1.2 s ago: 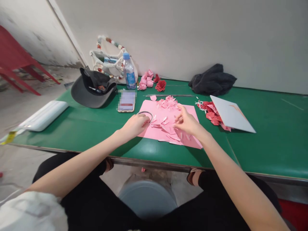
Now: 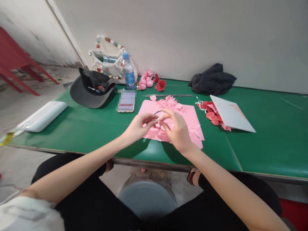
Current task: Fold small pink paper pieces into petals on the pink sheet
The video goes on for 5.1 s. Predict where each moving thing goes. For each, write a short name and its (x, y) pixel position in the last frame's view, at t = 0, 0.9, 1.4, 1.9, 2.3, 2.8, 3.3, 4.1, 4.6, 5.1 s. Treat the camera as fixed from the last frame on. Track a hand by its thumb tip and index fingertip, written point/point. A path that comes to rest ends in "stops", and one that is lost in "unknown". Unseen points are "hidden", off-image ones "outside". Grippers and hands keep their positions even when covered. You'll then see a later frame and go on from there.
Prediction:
white tape roll: (158, 116) (146, 115) (146, 117) (145, 118) (145, 118) (145, 118) (145, 118) (145, 118) (147, 117) (149, 116)
left hand: (159, 122)/(161, 119) (150, 121)/(154, 122) (156, 120)/(158, 119) (160, 128)/(162, 123) (161, 127)/(159, 126) (159, 123)/(156, 121) (159, 124)/(158, 122) (159, 124)/(158, 122) (158, 120)/(159, 119) (154, 125)/(152, 125)
right hand: (163, 122)/(160, 109) (185, 108)/(194, 91) (189, 107)/(196, 91) (165, 128)/(163, 109) (163, 124)/(167, 110) (165, 120)/(170, 110) (163, 123)/(167, 116) (164, 122)/(172, 112) (166, 120)/(170, 112) (165, 127)/(161, 120)

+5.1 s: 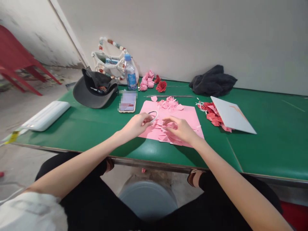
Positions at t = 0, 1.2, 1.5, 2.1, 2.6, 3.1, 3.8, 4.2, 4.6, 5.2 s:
white tape roll: (151, 117) (158, 115) (149, 113) (148, 119) stops
small pink paper petal: hidden hidden hidden (161, 130) (158, 125) (151, 134) (152, 135) (151, 135) (151, 137) (168, 132)
left hand: (155, 125)/(153, 125) (156, 118)/(156, 119) (152, 118)/(151, 118) (163, 131)/(163, 134) (166, 130)/(161, 131) (155, 138)/(156, 136) (157, 139)/(159, 137) (156, 139)/(158, 135) (158, 142)/(154, 135) (146, 127)/(150, 124)
right hand: (166, 128)/(162, 121) (168, 127)/(166, 128) (164, 138)/(159, 120) (167, 130)/(164, 112) (164, 126)/(169, 107) (162, 137)/(165, 125) (161, 137)/(165, 128) (160, 137)/(165, 129) (159, 139)/(169, 121) (175, 132)/(176, 118)

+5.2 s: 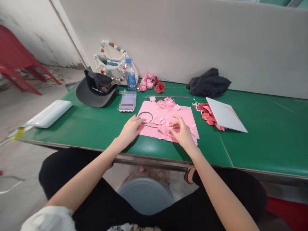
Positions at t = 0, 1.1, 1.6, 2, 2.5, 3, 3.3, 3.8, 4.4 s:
white tape roll: (145, 119) (160, 127) (154, 126) (155, 127) (150, 123) (153, 125) (151, 124) (138, 117) (140, 124)
left hand: (145, 125)/(148, 123) (154, 134)/(155, 129) (156, 137)/(156, 130) (157, 139)/(157, 132) (153, 135)/(157, 132) (152, 136)/(157, 133) (150, 136)/(157, 133) (140, 126)/(145, 122) (145, 131)/(149, 128)
right hand: (171, 130)/(172, 117) (168, 124)/(172, 113) (163, 136)/(162, 123) (163, 135)/(163, 125) (162, 135)/(159, 129) (161, 140)/(155, 139) (161, 139)/(157, 142) (181, 111)/(187, 100) (175, 107)/(175, 94)

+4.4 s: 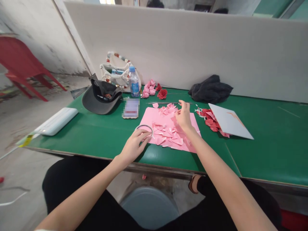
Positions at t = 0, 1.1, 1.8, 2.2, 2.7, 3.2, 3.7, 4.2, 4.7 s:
folded pink paper petal: hidden (148, 139) (149, 138) (149, 138) (150, 139) (150, 140) (147, 139) (152, 140) (157, 142)
left hand: (150, 139)/(153, 136) (154, 143)/(154, 141) (154, 142)/(154, 142) (155, 142)/(154, 143) (155, 143)/(155, 143) (156, 145)/(157, 143) (154, 141)/(151, 144) (155, 144)/(154, 138) (144, 138)/(147, 140)
right hand: (179, 113)/(178, 101) (160, 137)/(166, 123) (157, 140)/(161, 125) (156, 140)/(160, 127) (157, 140)/(159, 128) (157, 142)/(159, 129) (157, 140)/(157, 128) (156, 140)/(157, 130) (162, 141)/(156, 137)

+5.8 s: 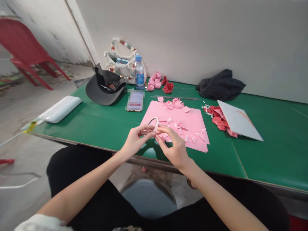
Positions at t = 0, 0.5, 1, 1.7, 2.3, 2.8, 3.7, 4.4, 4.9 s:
white tape roll: (153, 126) (154, 127) (155, 129) (156, 130) (155, 129) (155, 127) (138, 123) stops
pointed pink paper piece: hidden hidden hidden hidden hidden hidden hidden (154, 134) (148, 132)
left hand: (156, 133)/(156, 129) (157, 135)/(157, 130) (158, 139)/(158, 133) (159, 141)/(159, 134) (159, 141)/(159, 136) (158, 138)/(161, 135) (144, 129)/(147, 129) (154, 133)/(156, 133) (151, 126)/(150, 129)
right hand: (161, 137)/(157, 129) (162, 136)/(157, 127) (162, 137)/(157, 131) (163, 136)/(159, 133) (163, 138)/(158, 134) (166, 133)/(162, 133) (161, 138)/(147, 131) (162, 135)/(162, 117) (163, 135)/(166, 114)

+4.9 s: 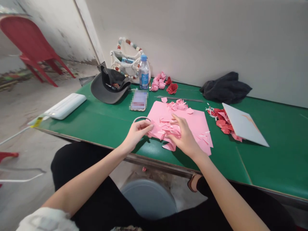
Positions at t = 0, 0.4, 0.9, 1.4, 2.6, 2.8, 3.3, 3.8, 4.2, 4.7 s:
white tape roll: (142, 123) (142, 123) (142, 123) (142, 123) (142, 123) (142, 123) (142, 123) (142, 123) (145, 123) (157, 125)
pointed pink paper piece: (152, 132) (151, 130) (158, 143) (154, 137) (157, 147) (158, 146) (154, 141) (161, 140) (160, 143) (160, 143)
left hand: (155, 126)/(154, 129) (155, 126)/(154, 127) (162, 136)/(160, 139) (158, 132)/(156, 133) (161, 142)/(161, 141) (162, 141)/(163, 140) (159, 135)/(159, 129) (158, 135)/(159, 130) (146, 130)/(151, 129) (158, 133)/(160, 127)
right hand: (167, 136)/(171, 115) (170, 132)/(171, 118) (167, 135)/(166, 120) (175, 128)/(176, 116) (162, 140)/(163, 127) (163, 139)/(164, 127) (162, 136)/(166, 120) (163, 135)/(164, 128) (165, 134)/(162, 129) (164, 139)/(161, 126)

